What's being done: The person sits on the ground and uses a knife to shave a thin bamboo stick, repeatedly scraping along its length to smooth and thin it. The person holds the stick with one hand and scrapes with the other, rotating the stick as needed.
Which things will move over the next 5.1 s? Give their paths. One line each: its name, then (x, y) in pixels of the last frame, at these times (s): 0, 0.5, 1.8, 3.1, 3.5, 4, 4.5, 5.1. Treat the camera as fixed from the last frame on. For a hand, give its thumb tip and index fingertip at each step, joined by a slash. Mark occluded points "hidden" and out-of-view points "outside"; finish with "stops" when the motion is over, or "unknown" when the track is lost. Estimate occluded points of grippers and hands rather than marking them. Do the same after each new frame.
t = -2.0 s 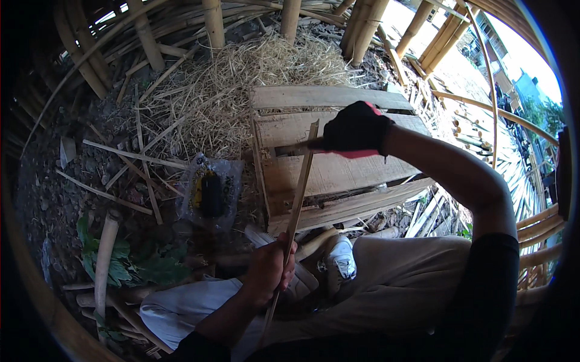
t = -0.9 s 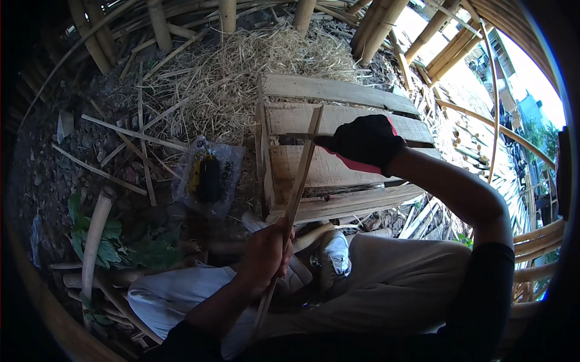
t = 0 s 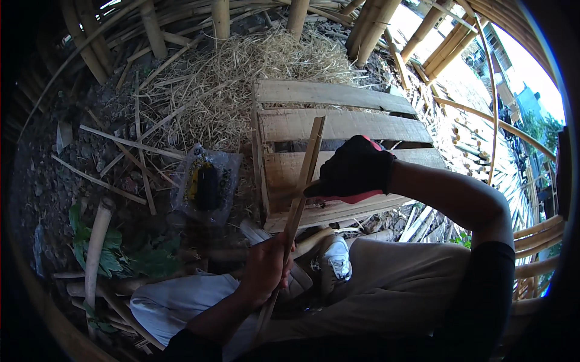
thin bamboo strip: (292, 226) (284, 213) (277, 225) (273, 219) (279, 216) (284, 220) (290, 226) (291, 223)
knife with pink handle: (310, 188) (325, 106) (315, 126) (310, 158) (289, 215) (298, 203) (311, 158) (334, 110)
left hand: (282, 231)/(292, 251) (271, 224)/(283, 246) (272, 220)/(281, 239) (266, 218)/(278, 241) (273, 222)/(283, 239) (275, 224)/(287, 246) (283, 229)/(293, 251) (280, 225)/(291, 247)
right hand: (313, 182)/(343, 176) (325, 118)/(350, 137) (311, 118)/(334, 139) (310, 161)/(325, 165) (293, 233)/(300, 217) (299, 201)/(324, 191) (316, 163)/(340, 161) (334, 121)/(353, 124)

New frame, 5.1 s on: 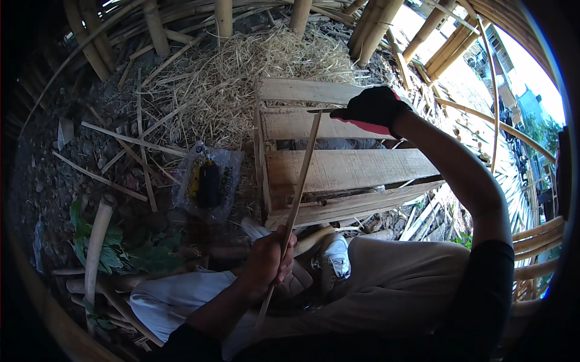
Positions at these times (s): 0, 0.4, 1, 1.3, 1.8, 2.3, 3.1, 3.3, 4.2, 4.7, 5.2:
thin bamboo strip: (291, 223) (266, 214) (247, 206) (251, 205) (252, 208) (258, 210) (301, 201) stops
knife with pink handle: (333, 110) (302, 123) (316, 130) (326, 108) (318, 89) (313, 101) (288, 125) (293, 137) (300, 196) (307, 180) (308, 181)
left hand: (280, 224)/(291, 246) (256, 212)/(269, 233) (239, 208)/(252, 227) (243, 208)/(255, 228) (248, 212)/(256, 226) (251, 208)/(263, 228) (278, 223)/(301, 251) (282, 221)/(293, 248) stops
right hand: (334, 122)/(353, 124) (315, 146)/(320, 143) (322, 141)/(318, 121) (336, 118)/(326, 102) (322, 100)/(314, 84) (303, 106)/(310, 95) (292, 142)/(306, 132) (296, 150)/(310, 140) (306, 207)/(326, 195) (314, 190)/(333, 179) (315, 190)/(332, 177)

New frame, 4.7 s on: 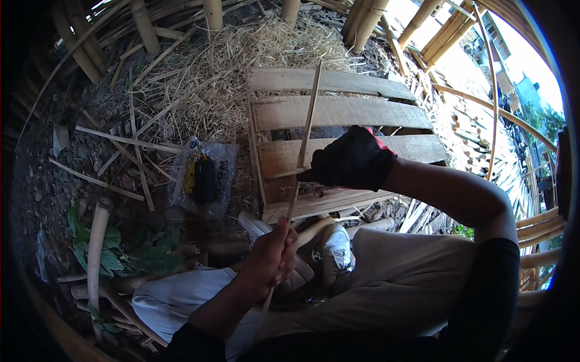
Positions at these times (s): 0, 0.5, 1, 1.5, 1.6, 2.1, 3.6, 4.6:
thin bamboo strip: (294, 194) (293, 194) (287, 194) (290, 194) (290, 194) (294, 195) (273, 195) (268, 195)
knife with pink handle: (304, 170) (305, 172) (304, 172) (311, 125) (305, 137) (307, 155) (305, 141) (289, 159)
left hand: (282, 217)/(289, 246) (280, 216)/(289, 244) (276, 216)/(285, 244) (278, 217)/(286, 246) (277, 219)/(285, 247) (283, 222)/(289, 247) (259, 209)/(282, 221) (242, 206)/(274, 237)
right hand: (311, 180)/(330, 169) (312, 180)/(330, 166) (307, 181)/(329, 166) (314, 144)/(336, 134) (309, 153)/(332, 146) (314, 157)/(328, 149) (308, 160)/(313, 151) (296, 172)/(287, 177)

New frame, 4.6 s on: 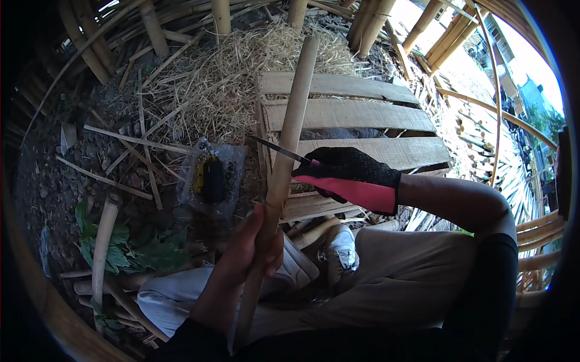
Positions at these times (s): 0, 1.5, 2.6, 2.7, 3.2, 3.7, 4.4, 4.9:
thin bamboo strip: (277, 192) (294, 191) (284, 194) (286, 193) (285, 192) (287, 192) (293, 192) (292, 192)
knife with pink handle: (297, 157) (300, 148) (287, 182) (292, 180) (285, 175) (291, 173) (292, 179) (297, 169)
left hand: (253, 202)/(282, 232) (277, 207)/(285, 230) (273, 207)/(285, 225) (274, 207)/(285, 227) (271, 207)/(283, 227) (275, 206)/(285, 227) (284, 209)/(291, 230) (284, 209)/(290, 231)
right hand: (305, 170)/(295, 175) (313, 161)/(314, 145) (297, 174)/(310, 169) (298, 167)/(305, 159) (293, 161)/(308, 165) (305, 182)/(307, 181) (315, 191)/(322, 198) (302, 183)/(322, 176)

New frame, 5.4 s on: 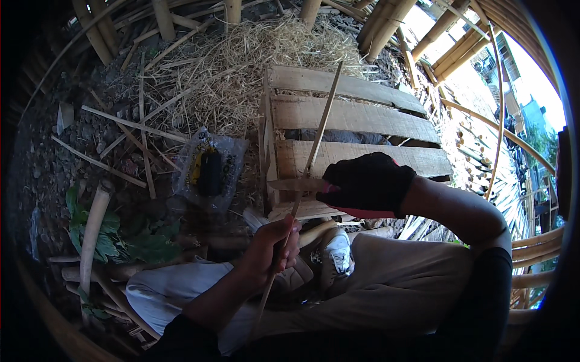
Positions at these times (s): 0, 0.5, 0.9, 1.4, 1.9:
knife with pink handle: (315, 185) (311, 145) (301, 175) (298, 163) (307, 179)
right hand: (325, 199)/(334, 186) (314, 171)/(321, 149) (313, 187)/(302, 165) (313, 175)/(306, 165) (327, 181)/(324, 175)

